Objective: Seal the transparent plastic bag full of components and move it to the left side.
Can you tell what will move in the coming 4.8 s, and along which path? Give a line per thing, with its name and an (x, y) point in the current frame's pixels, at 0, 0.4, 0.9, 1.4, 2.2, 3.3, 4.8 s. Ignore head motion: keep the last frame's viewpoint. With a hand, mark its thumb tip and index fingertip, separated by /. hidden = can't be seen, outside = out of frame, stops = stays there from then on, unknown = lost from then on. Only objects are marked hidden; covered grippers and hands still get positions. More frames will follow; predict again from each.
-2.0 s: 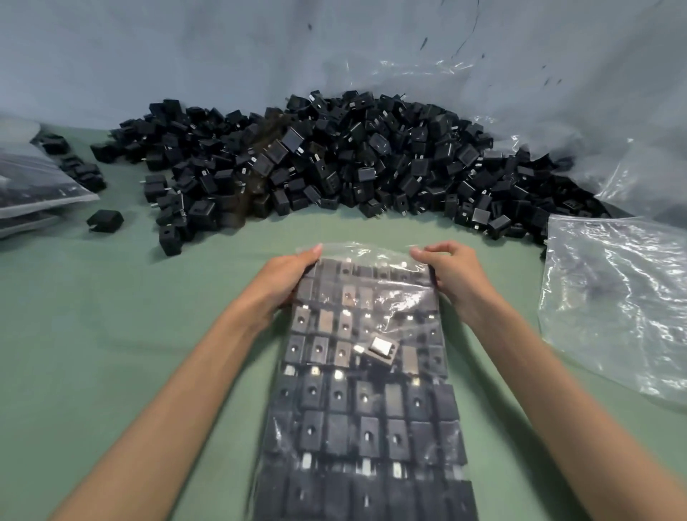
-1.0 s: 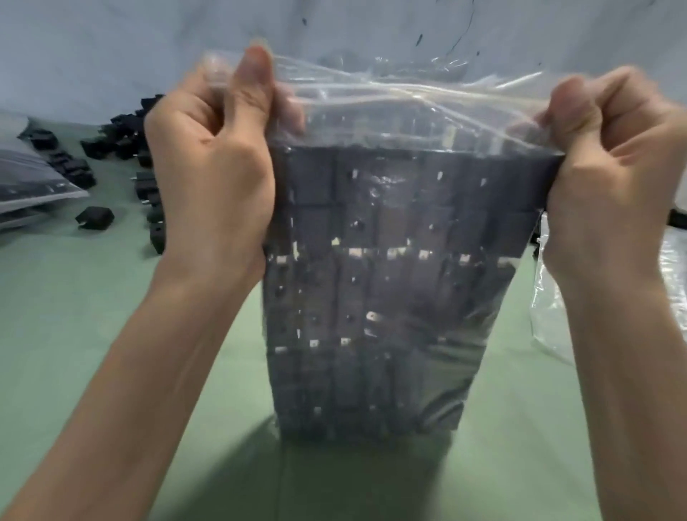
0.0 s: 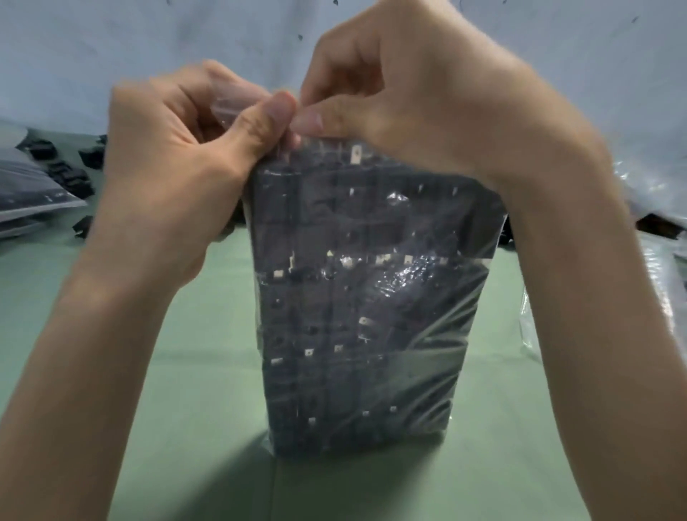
clear bag packed with black chargers: (367, 285) (364, 287) (364, 283) (365, 284) (364, 282) (363, 285) (344, 398)
left hand: (304, 72)/(300, 112) (280, 88)/(282, 129) (285, 77)/(280, 124) (350, 109)/(344, 124) (356, 102)/(336, 99) (325, 114)/(312, 65) (336, 273)/(331, 263)
right hand: (281, 116)/(292, 120) (287, 109)/(291, 111) (329, 133)/(334, 126) (353, 113)/(360, 106) (420, 135)/(439, 111) (430, 132)/(433, 130) (346, 265)/(342, 273)

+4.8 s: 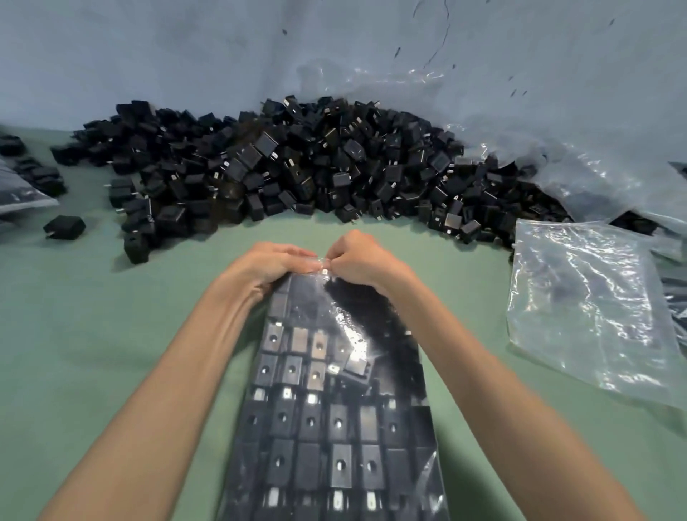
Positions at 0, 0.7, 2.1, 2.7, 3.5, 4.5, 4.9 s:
clear bag packed with black chargers: (333, 400) (338, 402) (336, 407) (331, 406) (336, 407) (341, 411) (343, 409)
left hand: (324, 273)/(318, 263) (317, 273)/(319, 276) (356, 287)/(354, 292) (336, 283)/(333, 288) (346, 285)/(342, 290) (354, 287)/(347, 297) (346, 283)/(344, 287)
right hand: (334, 265)/(330, 273) (363, 272)/(350, 280) (389, 283)/(391, 291) (366, 278)/(373, 295) (373, 278)/(377, 288) (363, 289)/(361, 295) (381, 250)/(377, 261)

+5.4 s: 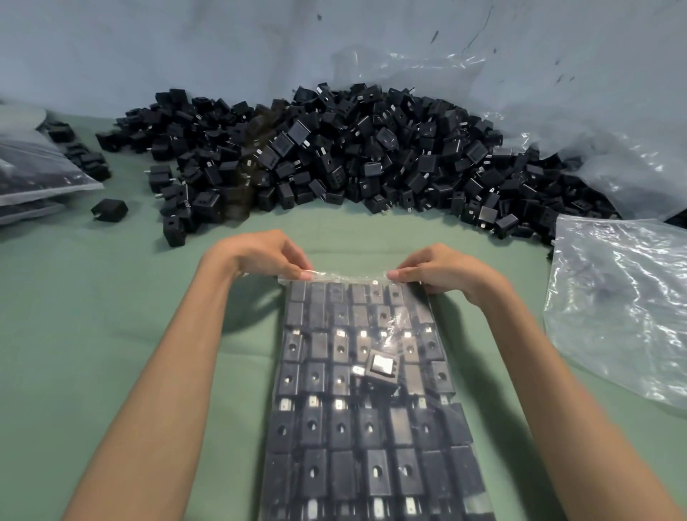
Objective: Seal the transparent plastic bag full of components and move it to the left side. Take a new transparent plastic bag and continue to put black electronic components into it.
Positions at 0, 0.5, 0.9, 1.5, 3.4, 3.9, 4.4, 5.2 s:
clear bag packed with black chargers: (368, 400) (369, 399) (369, 399) (369, 399) (111, 337) (92, 324) (70, 309) (70, 309)
clear zip bag: (625, 304) (625, 304) (625, 304) (625, 304) (625, 304) (625, 304) (625, 304) (605, 307)
left hand: (311, 279)/(314, 278) (306, 276)/(307, 279) (360, 278)/(356, 279) (369, 275)/(364, 275) (558, 378)/(562, 377) (354, 262)/(358, 263) (273, 239)/(276, 244) (287, 245)/(292, 250)
right hand: (384, 275)/(394, 280) (400, 275)/(393, 279) (367, 277)/(373, 280) (363, 273)/(370, 280) (240, 317)/(239, 298) unknown

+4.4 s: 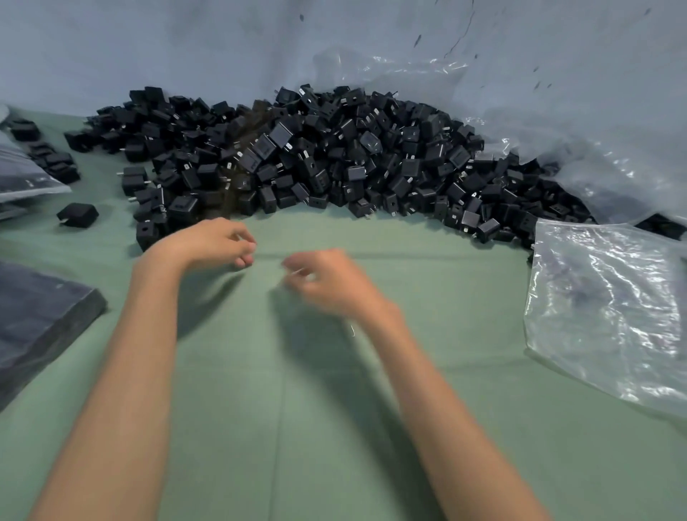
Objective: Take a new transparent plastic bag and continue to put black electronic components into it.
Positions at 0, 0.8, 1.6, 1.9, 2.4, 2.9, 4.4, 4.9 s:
clear zip bag: (610, 309) (584, 315) (319, 299) (319, 289) (297, 274) (259, 267) (344, 340) (329, 347)
black charger plug: hidden hidden (530, 264) (530, 264) (530, 264) (528, 267) (256, 324) (209, 327)
left hand: (254, 245)/(257, 250) (269, 251)/(274, 255) (250, 248)/(271, 239) (230, 240)/(244, 224) (405, 244)/(370, 266) (347, 251)/(337, 262) (277, 226)/(251, 233) (245, 295)/(221, 303)
right hand: (292, 273)/(286, 268) (523, 265)/(524, 260) (404, 243)/(411, 236) (403, 270)/(401, 279) (404, 213)/(374, 247) (477, 251)/(480, 240) (237, 324)/(230, 312) (243, 328)/(231, 321)

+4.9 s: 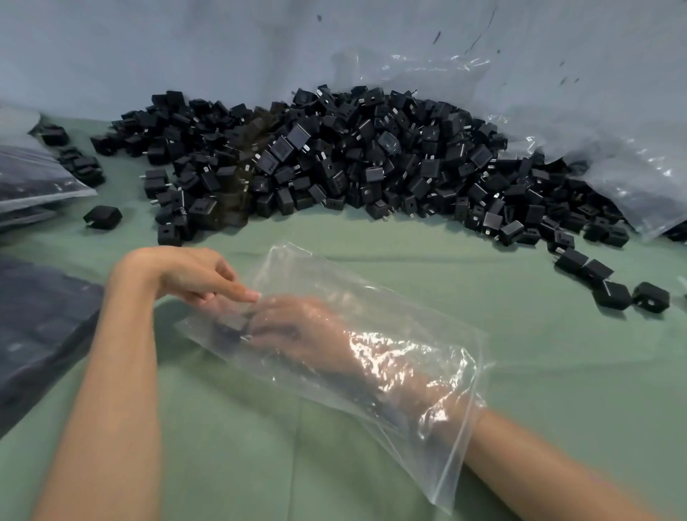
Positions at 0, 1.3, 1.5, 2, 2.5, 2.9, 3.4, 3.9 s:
clear zip bag: (349, 354) (336, 311) (329, 292) (328, 295) (331, 292) (321, 315) (335, 335) (330, 350)
black charger plug: (229, 331) (216, 337) (221, 329) (222, 329) (220, 331) (197, 331) (193, 330) (183, 328)
black charger plug: (511, 232) (511, 232) (508, 235) (500, 242) (375, 289) (278, 288) (227, 312) (212, 320)
left hand: (264, 298)/(240, 305) (240, 291)/(219, 297) (233, 285)/(213, 290) (235, 282)/(215, 288) (237, 284)/(220, 288) (241, 279)/(215, 289) (258, 278)/(238, 290) (246, 274)/(232, 280)
right hand: (261, 332)/(249, 324) (380, 287)/(375, 268) (462, 241)/(453, 241) (478, 249)/(488, 244) (382, 305)/(360, 281) (284, 291)/(271, 278) (239, 312)/(204, 305) (233, 315)/(217, 298)

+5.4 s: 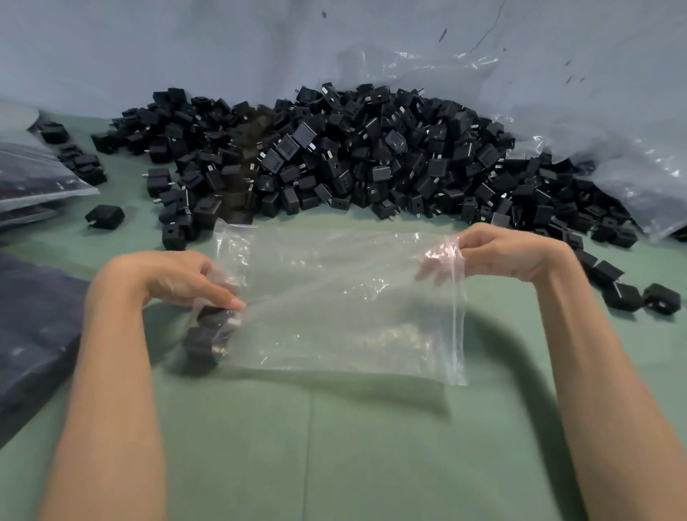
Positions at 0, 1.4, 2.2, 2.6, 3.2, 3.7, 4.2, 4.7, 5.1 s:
clear zip bag: (333, 303) (319, 305) (334, 303) (342, 304) (342, 325) (350, 324) (341, 332) stops
black charger plug: hidden (399, 304) (387, 297) (311, 307) (250, 294) (237, 298) (229, 304) (228, 305) hidden
left hand: (248, 312)/(218, 297) (260, 275)/(247, 262) (253, 271)/(247, 258) (253, 269)/(231, 252) (253, 262)/(245, 256) (259, 254)/(247, 254) (251, 260)/(248, 270) (234, 258)/(232, 279) (232, 256)/(232, 262)
right hand: (437, 262)/(421, 270) (398, 306)/(385, 303) (369, 310)/(351, 272) (306, 305)/(288, 278) (265, 311)/(249, 301) (262, 304)/(243, 264) (244, 316)/(229, 305) (261, 323)/(233, 294) (240, 349)/(211, 318)

